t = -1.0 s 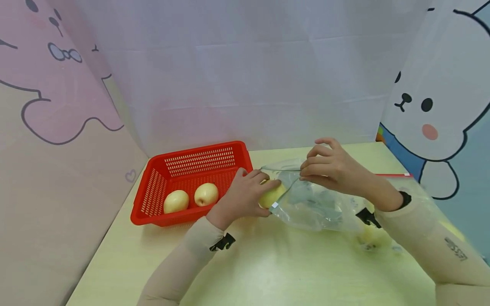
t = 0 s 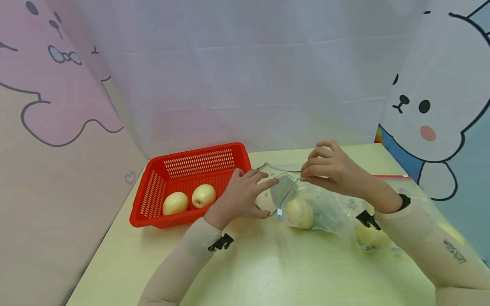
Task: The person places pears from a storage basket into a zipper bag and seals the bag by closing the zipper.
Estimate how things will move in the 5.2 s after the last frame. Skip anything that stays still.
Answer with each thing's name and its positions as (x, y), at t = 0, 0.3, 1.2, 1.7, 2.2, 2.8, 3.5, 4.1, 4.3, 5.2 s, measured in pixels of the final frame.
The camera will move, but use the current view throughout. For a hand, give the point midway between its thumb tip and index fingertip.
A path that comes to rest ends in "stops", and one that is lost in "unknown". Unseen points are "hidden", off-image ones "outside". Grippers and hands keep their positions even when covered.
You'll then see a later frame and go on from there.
yellow pear: (204, 196) (204, 196) (204, 196) (205, 195) (205, 191) (212, 172) (232, 177) (253, 188) (259, 190) (263, 195)
left hand: (273, 196) (270, 194) (214, 179) (208, 189) (207, 189) (212, 173) (233, 181) (255, 193) (260, 194) (262, 203)

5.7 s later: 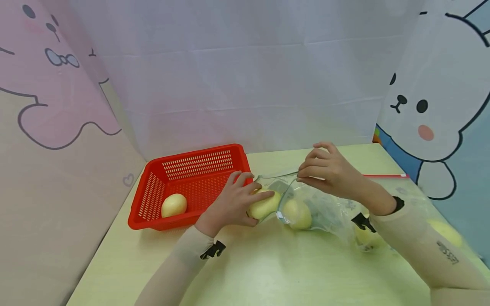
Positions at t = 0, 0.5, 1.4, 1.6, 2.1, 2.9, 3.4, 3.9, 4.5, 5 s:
yellow pear: (174, 206) (174, 206) (174, 206) (174, 206) (174, 206) (174, 206) (176, 206) (176, 205) (184, 184) (205, 181)
left hand: (264, 206) (263, 204) (262, 198) (255, 196) (221, 188) (185, 193) (183, 201) (185, 201) (191, 182) (211, 183)

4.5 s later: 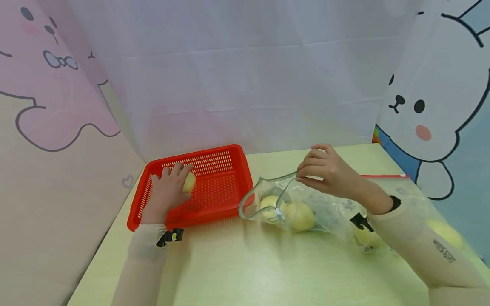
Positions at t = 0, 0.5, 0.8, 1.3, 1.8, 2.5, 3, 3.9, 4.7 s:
yellow pear: (185, 183) (208, 180) (224, 186) (252, 200) (262, 201) (264, 197) (270, 205) stops
clear zipper bag with green dinosaur print: (302, 205) (302, 205) (302, 204) (302, 204) (302, 204) (304, 203) (304, 201) (296, 189) (281, 183)
left hand: (190, 181) (211, 182) (228, 193) (256, 205) (267, 205) (268, 198) (255, 197) (245, 179) (240, 140)
right hand: (298, 182) (297, 182) (297, 182) (296, 183) (293, 185) (298, 181) (302, 177) (315, 153) (331, 134)

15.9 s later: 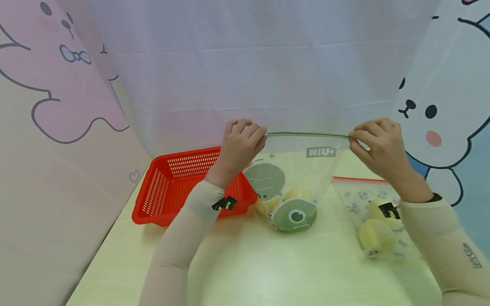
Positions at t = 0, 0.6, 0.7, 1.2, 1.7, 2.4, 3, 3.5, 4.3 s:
clear zipper bag with green dinosaur print: (289, 178) (289, 179) (289, 179) (289, 180) (290, 180) (293, 184) (296, 195) (295, 190) hidden
left hand: (264, 133) (239, 137) (236, 137) (236, 142) (253, 174) (262, 183) (270, 177) (263, 166) unknown
right hand: (349, 138) (351, 139) (351, 139) (348, 140) (327, 165) (320, 184) (321, 183) (316, 177) unknown

